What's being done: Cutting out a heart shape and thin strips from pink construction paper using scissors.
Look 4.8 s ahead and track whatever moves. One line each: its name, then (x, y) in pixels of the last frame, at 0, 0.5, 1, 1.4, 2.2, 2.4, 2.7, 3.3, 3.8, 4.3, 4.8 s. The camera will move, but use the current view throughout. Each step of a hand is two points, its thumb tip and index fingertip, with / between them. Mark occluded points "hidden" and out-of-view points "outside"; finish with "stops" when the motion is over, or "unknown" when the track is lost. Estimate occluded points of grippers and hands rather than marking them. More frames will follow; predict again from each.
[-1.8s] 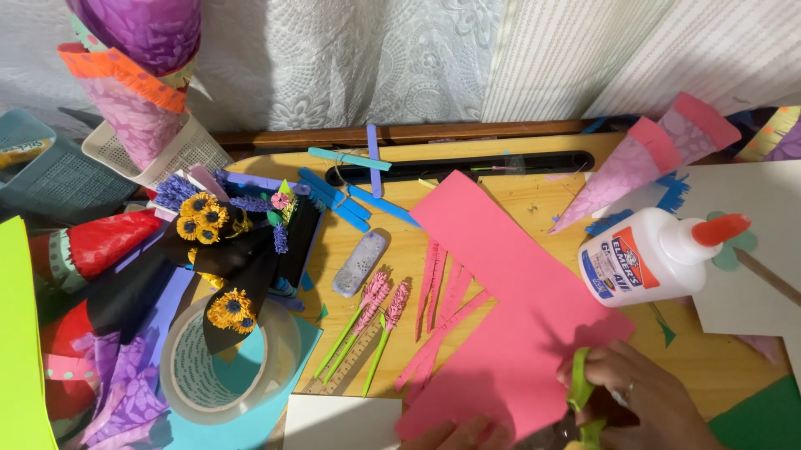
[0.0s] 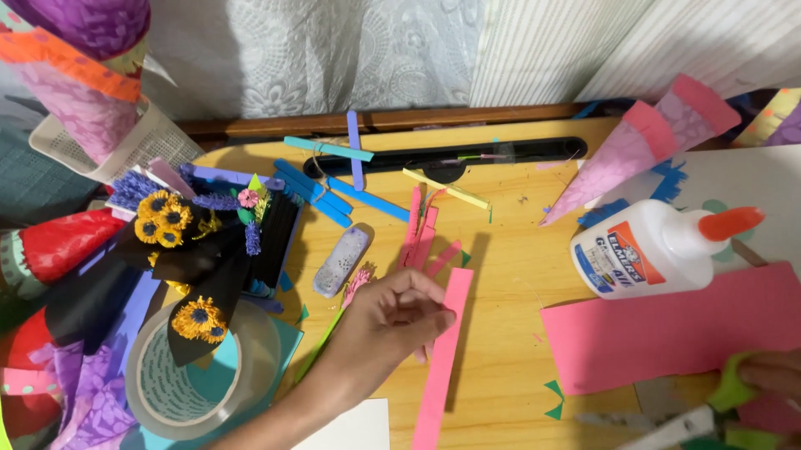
thin pink paper strip: (442, 360) (462, 336) (465, 360) (472, 371) (490, 354) (485, 345) (486, 339) (487, 338) (490, 336) (496, 368) (479, 372)
green-handled scissors: (698, 419) (702, 401) (706, 379) (717, 386) (747, 372) stops
left hand: (451, 318)/(448, 313) (472, 334)/(479, 330) (481, 355)/(487, 351) (481, 368)/(489, 362) (451, 364)/(453, 362) (447, 362)/(440, 368) (450, 344)/(446, 353) (448, 339)/(434, 349) (454, 336)/(439, 347) (521, 372)/(495, 370) (521, 364)/(521, 360)

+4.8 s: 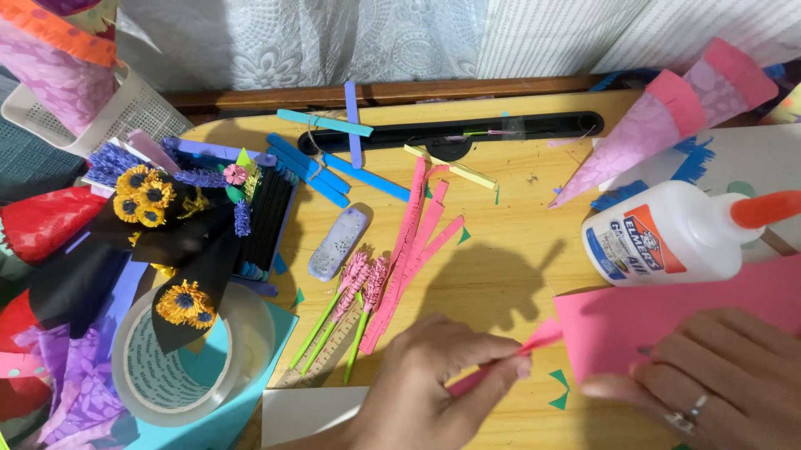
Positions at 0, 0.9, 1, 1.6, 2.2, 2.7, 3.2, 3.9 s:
thin pink paper strip: (482, 374) (554, 356) (548, 357) (578, 336) (569, 328) (565, 331) (539, 379) (569, 372)
left hand: (528, 366)/(528, 362) (559, 379)/(558, 374) (556, 371)/(564, 368) (559, 409)/(577, 409) (555, 398)/(563, 391) (555, 421)/(552, 417) (556, 380)/(566, 388) outside/(491, 447)
right hand: (581, 380)/(665, 387) (597, 321)/(573, 326) (568, 338)/(556, 323) (573, 314)/(605, 344) (571, 298)/(608, 331) (571, 295)/(601, 321) (571, 322)/(568, 322) (626, 328)/(626, 316)

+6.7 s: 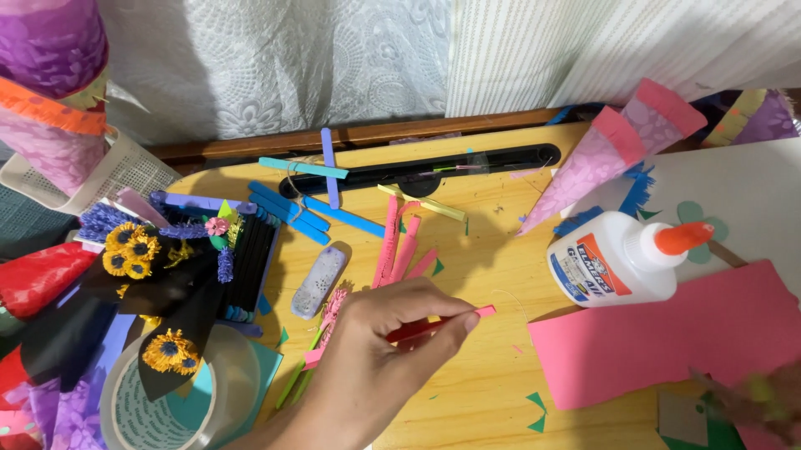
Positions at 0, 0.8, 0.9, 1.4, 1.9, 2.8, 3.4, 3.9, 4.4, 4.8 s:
green-handled scissors: hidden (535, 361) (535, 360) (541, 367) (546, 373) (542, 373) (537, 370) (543, 373) (534, 368) (538, 374)
left hand: (472, 320)/(483, 327) (471, 321)/(472, 335) (469, 319)/(469, 327) (472, 306)/(469, 317) (470, 306)/(469, 325) (471, 310)/(469, 325) (469, 308)/(467, 326) (471, 309)/(469, 338) stops

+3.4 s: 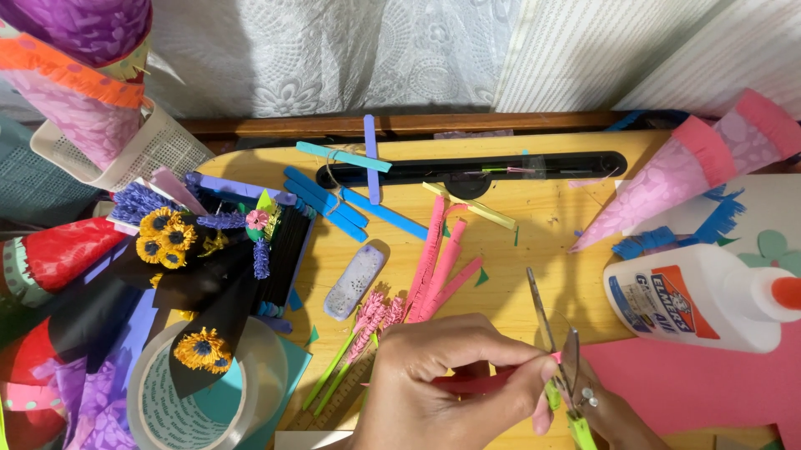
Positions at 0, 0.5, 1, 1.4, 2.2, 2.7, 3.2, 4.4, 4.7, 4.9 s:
thin pink paper strip: (473, 384) (476, 381) (470, 382) (470, 383) (469, 381) (469, 381) (470, 384) (476, 400) stops
green-handled scissors: (568, 391) (570, 392) (567, 390) (564, 391) (563, 391) (561, 391) (562, 387) (550, 378) stops
left hand: (556, 361)/(558, 386) (558, 361)/(559, 400) (558, 365)/(559, 402) (557, 363)/(561, 405) (560, 367)/(558, 404) (559, 366)/(557, 405) (554, 363)/(561, 405) (568, 373)/(583, 422) (564, 370)/(577, 420) (564, 373)/(577, 425)
right hand: (559, 349)/(545, 419) (568, 345)/(552, 364) (569, 341)/(545, 422) (573, 349)/(553, 390) (555, 364)/(544, 393) (560, 348)/(549, 345) (567, 338)/(539, 381) (567, 392)/(537, 415) (561, 396)/(542, 420) (556, 404)/(534, 416)

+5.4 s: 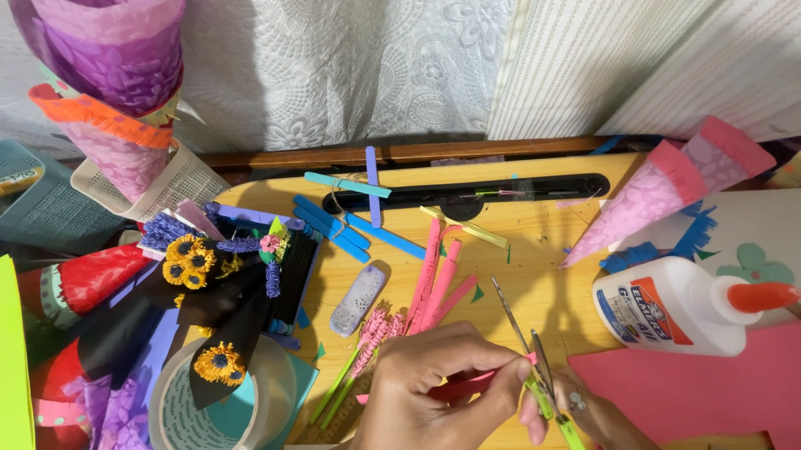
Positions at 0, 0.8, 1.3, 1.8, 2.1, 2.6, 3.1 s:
right hand: (557, 407)/(530, 425) (544, 418)/(533, 427) (539, 414)/(538, 424) (544, 417)/(542, 419) (537, 409)/(515, 418) (549, 410)/(532, 424) (552, 417)/(535, 424)

